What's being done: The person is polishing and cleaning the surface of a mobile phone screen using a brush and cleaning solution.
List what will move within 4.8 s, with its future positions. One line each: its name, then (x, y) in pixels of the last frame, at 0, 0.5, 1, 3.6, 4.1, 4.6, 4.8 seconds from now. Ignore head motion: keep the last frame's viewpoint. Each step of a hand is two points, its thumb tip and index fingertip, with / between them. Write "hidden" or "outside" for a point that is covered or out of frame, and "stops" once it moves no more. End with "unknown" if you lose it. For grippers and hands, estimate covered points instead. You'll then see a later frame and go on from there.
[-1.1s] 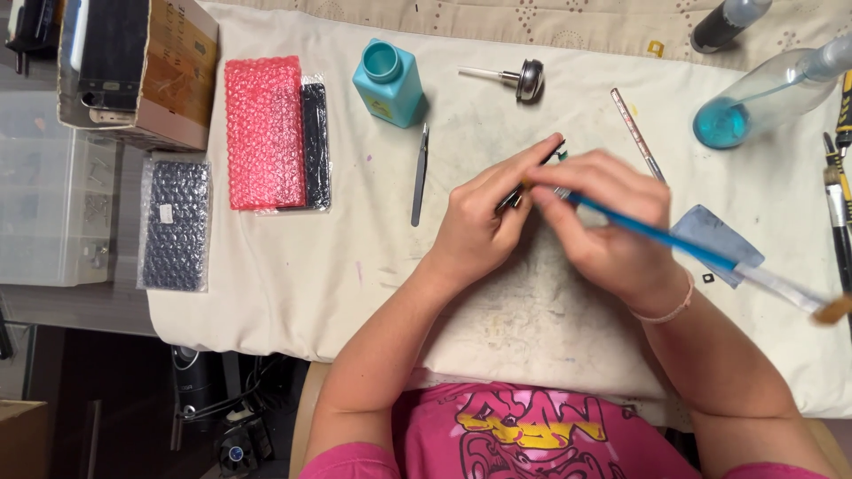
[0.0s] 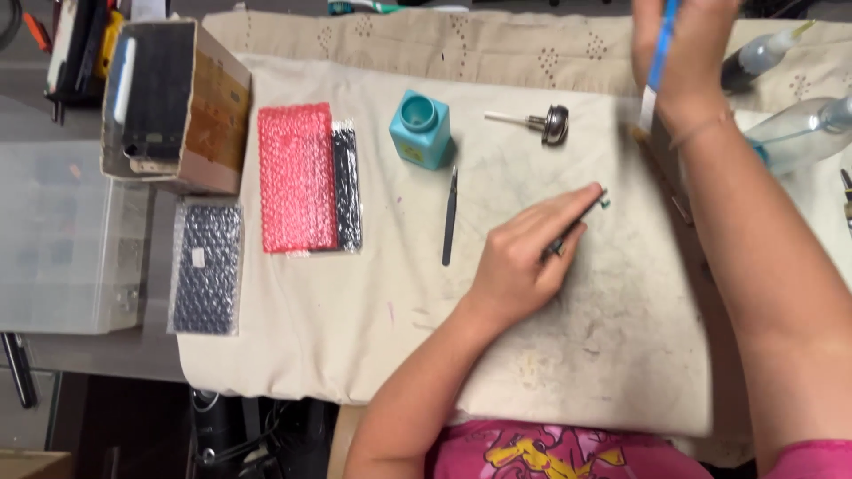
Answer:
black phone screen panel: (572, 226) (588, 240) (589, 239) (557, 208) (591, 198) (611, 199) (613, 202)
blue-handled brush: hidden outside outside hidden hidden hidden (814, 216)
left hand: (577, 225)/(595, 195) (601, 235)/(623, 212) (589, 233)/(627, 207) (540, 209)/(554, 176) (555, 213)/(545, 198) (573, 222)/(580, 194) (572, 223)/(581, 193)

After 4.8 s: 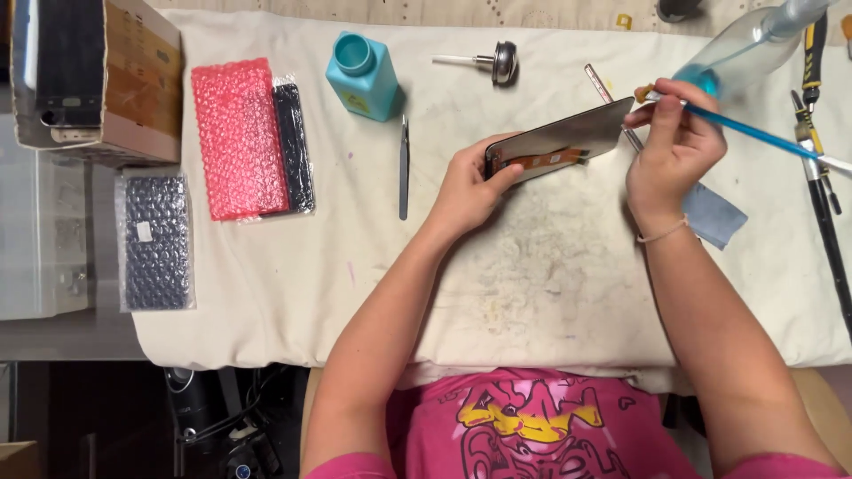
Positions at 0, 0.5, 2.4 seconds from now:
black phone screen panel: (559, 140) (566, 142) (529, 160)
left hand: (520, 166)/(528, 134) (521, 169)/(541, 135) (558, 242)/(546, 183)
right hand: (673, 94)/(656, 92) (659, 105)/(667, 106) outside/(817, 1)

